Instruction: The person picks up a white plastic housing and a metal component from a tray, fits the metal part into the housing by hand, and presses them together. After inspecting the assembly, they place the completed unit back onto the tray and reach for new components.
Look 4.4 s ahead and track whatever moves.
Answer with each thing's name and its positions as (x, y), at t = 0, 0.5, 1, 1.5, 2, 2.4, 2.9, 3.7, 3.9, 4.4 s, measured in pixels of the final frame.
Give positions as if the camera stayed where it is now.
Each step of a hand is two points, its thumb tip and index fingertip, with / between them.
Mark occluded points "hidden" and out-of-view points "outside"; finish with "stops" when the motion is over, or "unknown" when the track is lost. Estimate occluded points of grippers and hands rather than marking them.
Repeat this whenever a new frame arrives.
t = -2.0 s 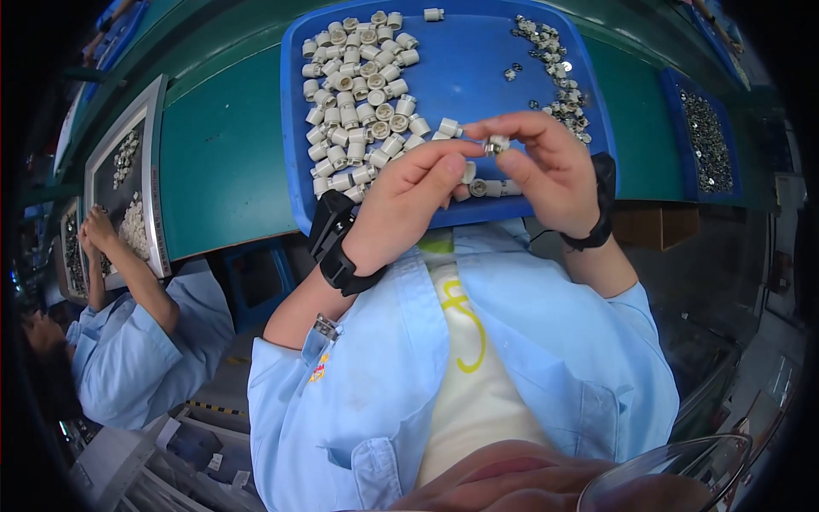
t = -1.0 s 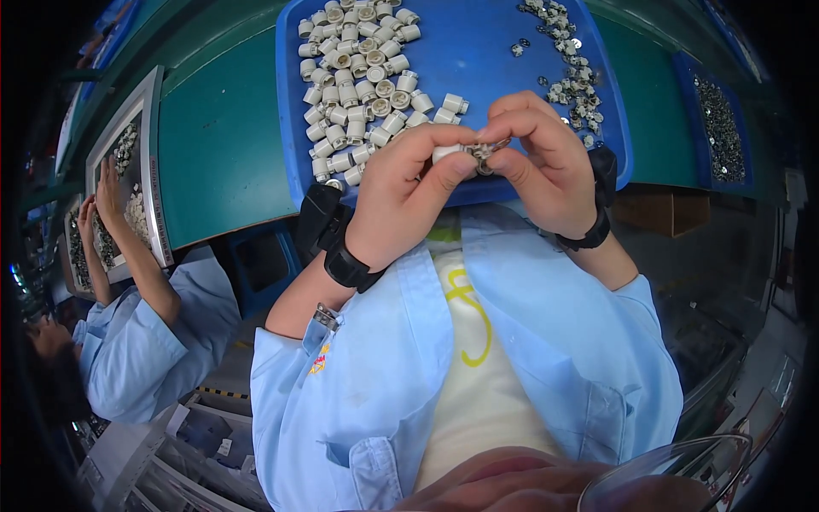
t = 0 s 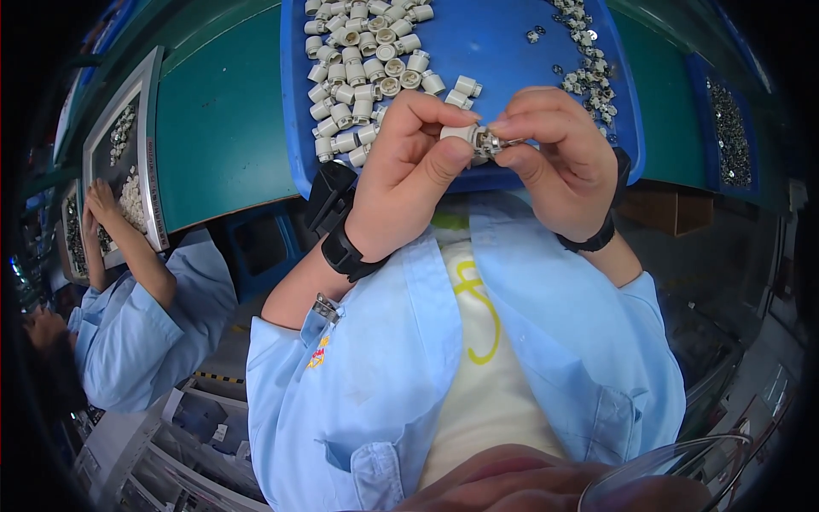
white plastic housing: (458, 138) (462, 144) (459, 151) (457, 147) (460, 162) (464, 161) (470, 172) hidden hidden hidden
small metal component: (489, 142) (492, 147) (490, 154) (487, 149) (485, 162) (486, 161) (483, 172) hidden hidden hidden
left hand: (466, 150)/(465, 120) (470, 170)/(464, 127) (474, 179)/(464, 134) (473, 176)/(458, 131) (480, 190)/(459, 148) (482, 192)/(463, 148) (484, 200)/(466, 163) (378, 71)/(371, 52) (390, 71)/(390, 61) (384, 70)/(385, 67)
right hand: (498, 159)/(503, 129) (493, 165)/(500, 135) (493, 170)/(501, 143) (487, 168)/(497, 144) (480, 182)/(495, 160) (499, 188)/(504, 161) (495, 181)/(479, 146) outside outside outside

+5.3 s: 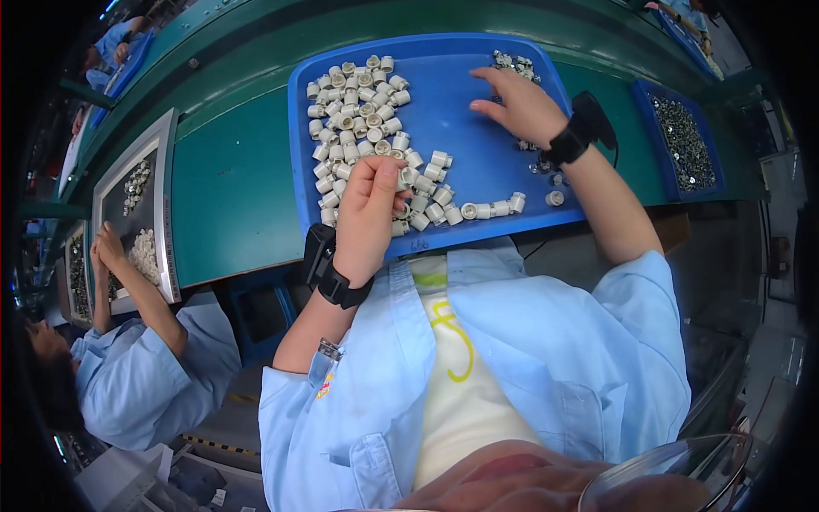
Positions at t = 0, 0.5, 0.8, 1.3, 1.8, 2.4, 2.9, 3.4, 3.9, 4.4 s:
white plastic housing: (403, 178) (426, 190) (429, 194) (412, 179) (427, 190) (415, 195) (407, 190) (407, 191) (407, 192) (416, 182)
small metal component: hidden (457, 150) (449, 169) (440, 177) (439, 179) (432, 179) (441, 185) (441, 194) (446, 193) (436, 194)
left hand: (394, 167)/(404, 169) (427, 179)/(441, 171) (437, 185)/(452, 174) (440, 195)/(435, 168) (435, 188)/(439, 182) (427, 182)/(437, 176) (441, 202)/(435, 187) (434, 210)/(429, 192) (437, 204)/(436, 196) (395, 176)/(411, 184)
right hand: (474, 109)/(474, 86) (471, 162)/(454, 149) (458, 190)/(444, 165) (459, 193)/(452, 173) (455, 187)/(452, 174) (448, 201)/(447, 187) (450, 186)/(441, 170) (452, 197)/(437, 182) (453, 196)/(445, 179) (444, 201)/(440, 179)

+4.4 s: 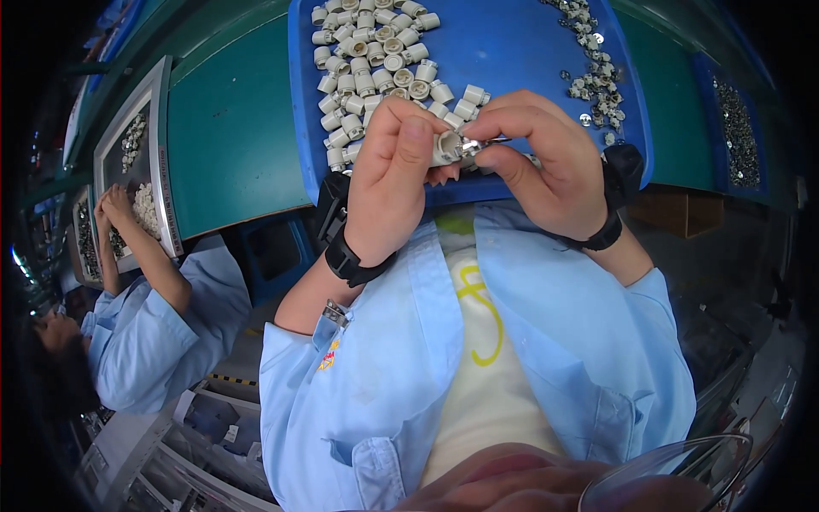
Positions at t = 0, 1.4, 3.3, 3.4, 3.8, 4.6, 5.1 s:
white plastic housing: (447, 147) (446, 159) (441, 191) (443, 191) (450, 191) (451, 146) (462, 190)
small metal component: (471, 147) (462, 161) (451, 192) (452, 192) (456, 193) (479, 142) (474, 191)
left hand: (417, 120)/(439, 130) (441, 143)/(434, 144) (439, 168)/(420, 175) (441, 169)/(422, 175) (449, 170)/(434, 174) (433, 145)/(429, 124) (460, 190)/(453, 171)
right hand: (481, 157)/(478, 128) (473, 176)/(476, 150) (461, 207)/(467, 172) (463, 210)/(468, 174) (461, 210)/(468, 180) (468, 175)/(463, 123) (490, 193)/(487, 171)

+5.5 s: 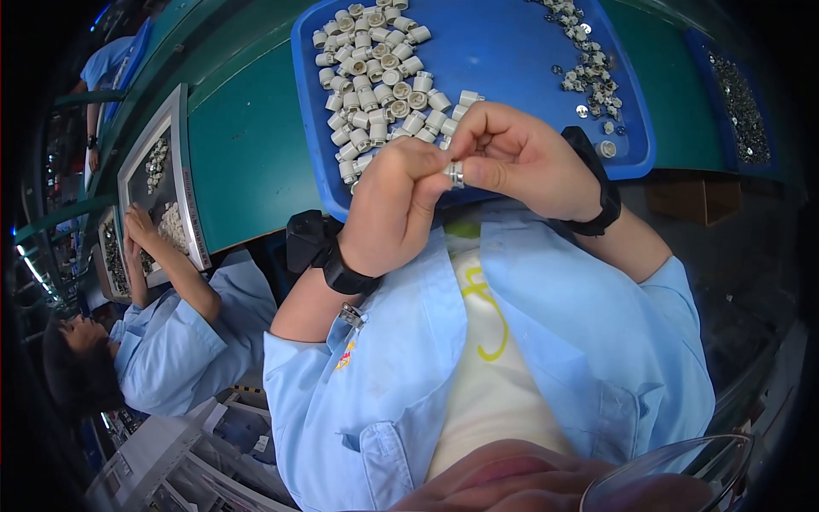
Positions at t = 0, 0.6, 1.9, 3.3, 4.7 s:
white plastic housing: (449, 174) (460, 160) (484, 188) (499, 211) (476, 217)
small metal component: (458, 174) (474, 173) (487, 207) (506, 228) (479, 233)
left hand: (453, 184)/(441, 162) (458, 157)/(446, 80) (476, 240)/(506, 117) (528, 299)/(525, 146) (519, 264)/(495, 160)
right hand: (470, 188)/(454, 161) (475, 198)/(460, 152) (468, 215)/(470, 158) (476, 235)/(470, 192) (469, 220)/(449, 176)

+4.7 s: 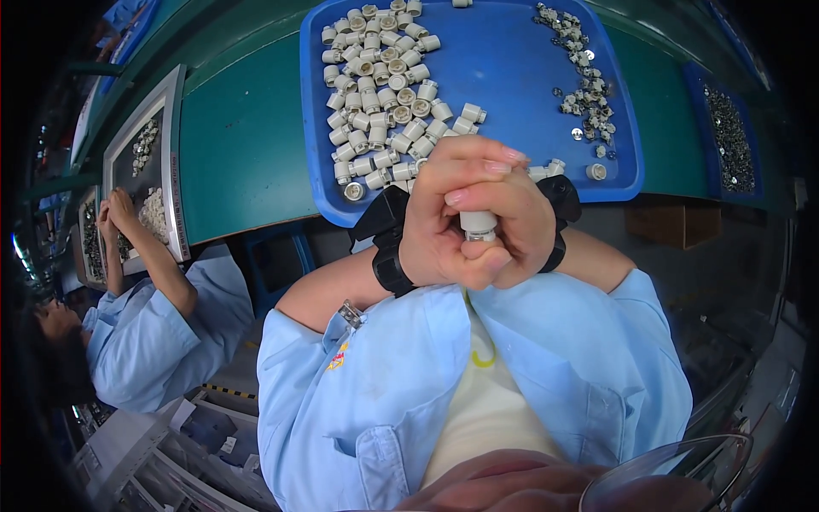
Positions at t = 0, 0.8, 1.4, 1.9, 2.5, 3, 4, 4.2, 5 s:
white plastic housing: (477, 221) (465, 155) (478, 36) outside outside hidden hidden hidden hidden
small metal component: (480, 237) (480, 154) (497, 29) outside outside hidden hidden hidden hidden
white plastic housing: (462, 3) (462, 3) (462, 3) (462, 3) (454, 5) (447, 113) (454, 138) (463, 142) (442, 162)
small metal component: hidden hidden hidden hidden hidden hidden (571, 84) (549, 93) (483, 150)
left hand: (511, 270)/(498, 169) (472, 182)/(468, 143) (430, 138)/(411, 99) (417, 135)/(414, 112) (417, 135)/(413, 118) (434, 127)/(438, 105) (456, 148)/(459, 121) (466, 151)/(473, 127) (479, 168)/(484, 142)
right hand: (464, 226)/(452, 182) (512, 161)/(478, 120) (510, 47)/(492, 20) outside (457, 8)/outside (454, 115)/(427, 88) (575, 92)/(564, 81) (559, 109)/(543, 96) (501, 165)/(502, 145)

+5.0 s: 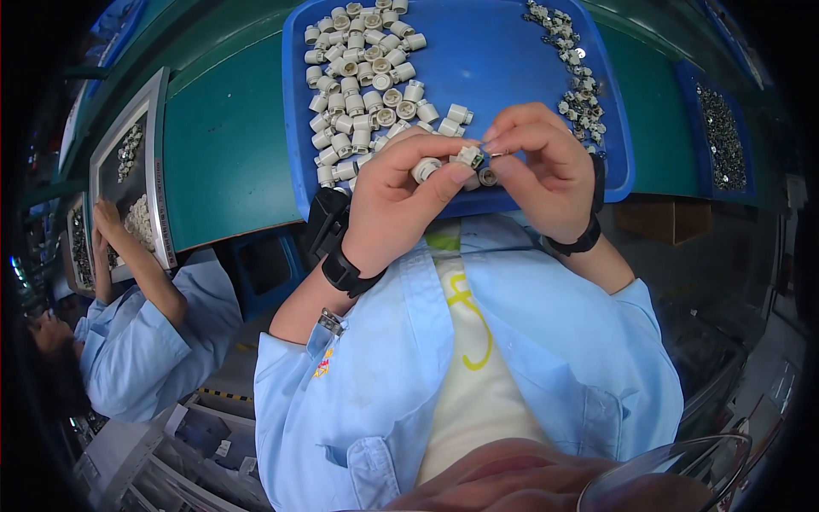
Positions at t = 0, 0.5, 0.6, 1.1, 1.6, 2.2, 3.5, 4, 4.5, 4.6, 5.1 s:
white plastic housing: (427, 170) (422, 173) (423, 173) (440, 188) (433, 186) (436, 198) (445, 164) (454, 174) (451, 175) stops
small metal component: (471, 156) (465, 160) (464, 161) (482, 186) (475, 171) (478, 189) (475, 159) (471, 171) (475, 172) (476, 174) (479, 183)
left hand: (466, 175)/(472, 147) (456, 172)/(465, 155) (459, 172)/(466, 158) (478, 199)/(479, 181) (470, 194)/(462, 172) (470, 207)/(464, 187) (410, 138)/(453, 152) (435, 147)/(471, 165) (442, 163)/(470, 168) (442, 163)/(470, 168) (455, 178)/(464, 173)
right hand: (490, 172)/(491, 151) (484, 171)/(484, 157) (485, 171)/(485, 158) (484, 192)/(475, 183) (483, 178)/(477, 168) (484, 210)/(467, 170) (489, 179)/(481, 145) (481, 186)/(476, 161) (481, 187)/(476, 159) (482, 188)/(477, 160) (483, 200)/(482, 172)

